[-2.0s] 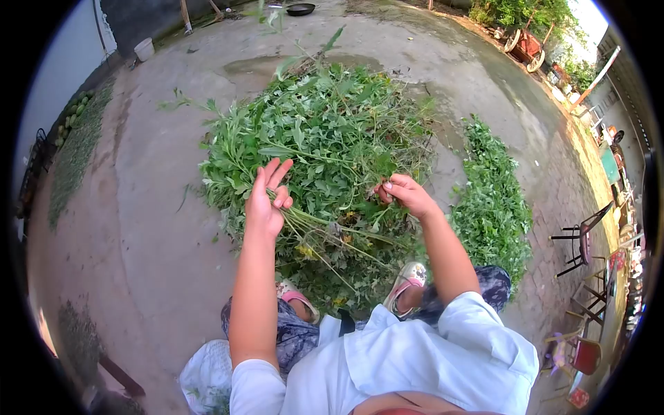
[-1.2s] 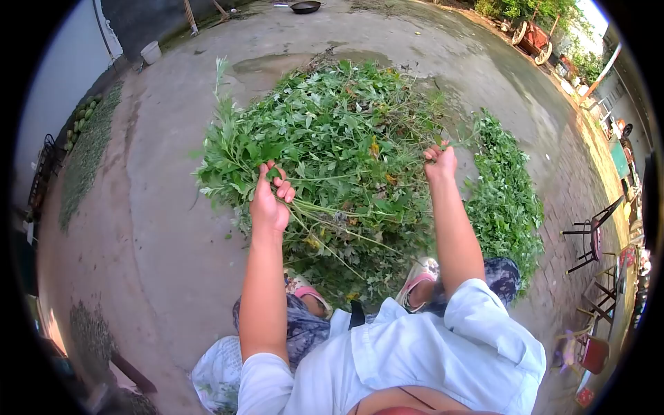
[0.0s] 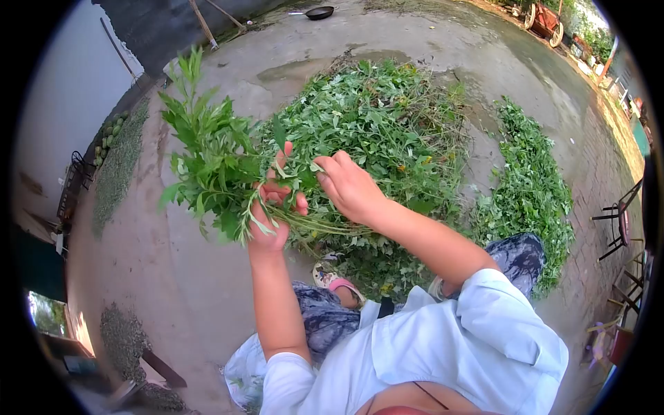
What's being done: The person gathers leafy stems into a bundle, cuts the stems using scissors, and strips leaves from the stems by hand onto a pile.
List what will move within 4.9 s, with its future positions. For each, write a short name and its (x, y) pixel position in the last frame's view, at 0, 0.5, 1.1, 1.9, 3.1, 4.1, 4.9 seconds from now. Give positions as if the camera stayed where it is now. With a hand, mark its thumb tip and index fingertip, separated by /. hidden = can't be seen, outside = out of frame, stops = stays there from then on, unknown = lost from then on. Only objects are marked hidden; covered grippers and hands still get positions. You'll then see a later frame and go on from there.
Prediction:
bundle of leafy green stems: (233, 182) (279, 188) (224, 214) (269, 209) (358, 159) (314, 161) (304, 172)
long leafy stem: hidden hidden (377, 192) (417, 159) (404, 205) (386, 197) (372, 194)
left hand: (253, 183)/(286, 174) (288, 193)/(307, 191) (237, 219)/(249, 212) (262, 212)/(278, 215) (381, 163)/(381, 181) (336, 154)/(344, 169) (323, 163)/(333, 177)
right hand: (323, 177)/(323, 162) (332, 214)/(328, 196) (412, 188)/(413, 181) (452, 166)/(450, 161) (411, 228)/(433, 213) (421, 192)/(439, 196) (421, 218)/(407, 204)

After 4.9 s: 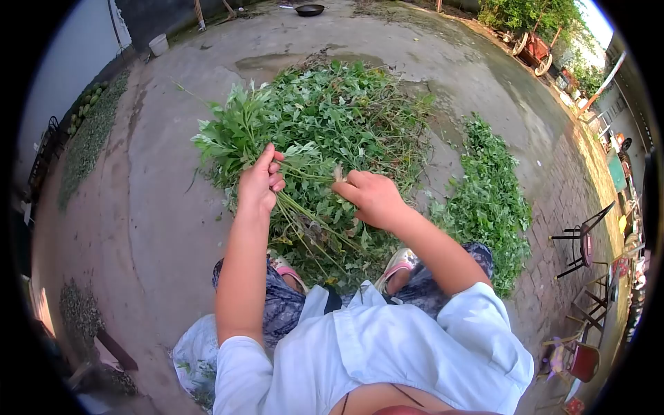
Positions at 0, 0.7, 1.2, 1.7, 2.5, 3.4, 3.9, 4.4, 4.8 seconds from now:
bundle of leafy green stems: (252, 150) (235, 157) (354, 151) (359, 155) (316, 148) (262, 162) (248, 178) (244, 177) (235, 185)
thin stalk with yellow leaf: hidden hidden hidden hidden hidden (365, 151) (333, 163) (289, 191) (317, 120)
left hand: (270, 144)/(278, 157) (250, 152)/(256, 166) (364, 184)/(363, 177) (372, 190)/(372, 185) (337, 172)/(336, 173) (280, 171)/(287, 164) (259, 176)/(271, 172) (268, 173)/(280, 167) (249, 177)/(259, 174)
right hand: (357, 205)/(343, 189) (482, 153)/(474, 155) (400, 172)/(389, 179) (401, 174)/(388, 183) (352, 174)/(356, 146) (378, 152)/(376, 152) (345, 165)/(346, 162) (303, 197)/(305, 194) (333, 125)/(334, 120)

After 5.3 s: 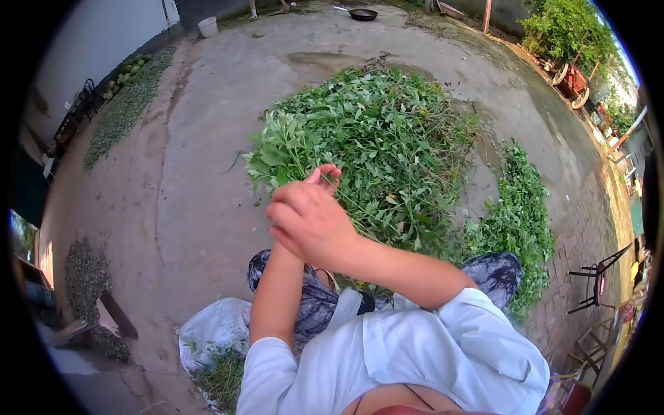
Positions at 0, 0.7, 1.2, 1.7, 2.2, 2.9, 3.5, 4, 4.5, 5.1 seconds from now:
bundle of leafy green stems: (296, 166) (362, 154) (370, 149) (346, 141) (337, 144) (329, 139) (351, 153) (355, 163) (366, 161) (331, 146)
left hand: (315, 171)/(328, 166) (373, 156)/(384, 162) (383, 158)/(393, 165) (362, 153)/(368, 155) (349, 149)/(361, 161) (343, 145)/(345, 159) (363, 162)/(372, 167) (364, 173)/(373, 179) (371, 166)/(378, 186) (344, 160)/(351, 163)
right hand: (280, 230)/(276, 213) (396, 178)/(396, 176) (395, 174)/(395, 175) (408, 167)/(413, 161) (396, 147)/(392, 150) (466, 196)/(468, 195) (373, 175)/(370, 177) (374, 187)/(376, 189) (398, 155)/(390, 157) (410, 176)/(407, 174)

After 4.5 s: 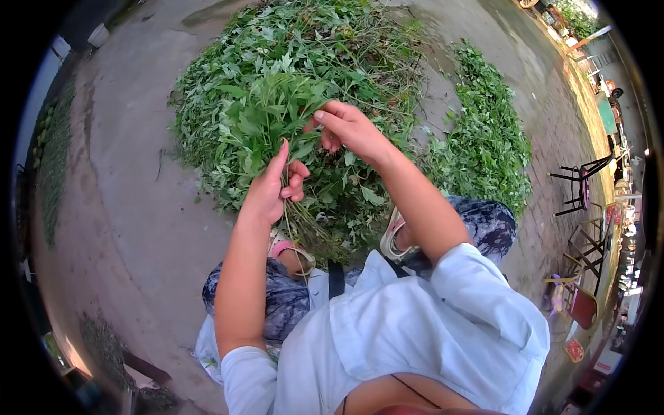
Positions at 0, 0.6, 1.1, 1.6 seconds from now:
bundle of leafy green stems: (275, 140) (222, 139) (204, 145) (181, 150)
green leafy sprig: hidden (333, 110) (331, 170) (332, 92)
left hand: (284, 146)/(304, 169) (244, 151)/(258, 148) (224, 151)/(241, 149) (198, 148)/(220, 149)
right hand: (318, 115)/(309, 120) (348, 128)/(343, 125) (346, 184)/(329, 179) (330, 113)/(324, 123)

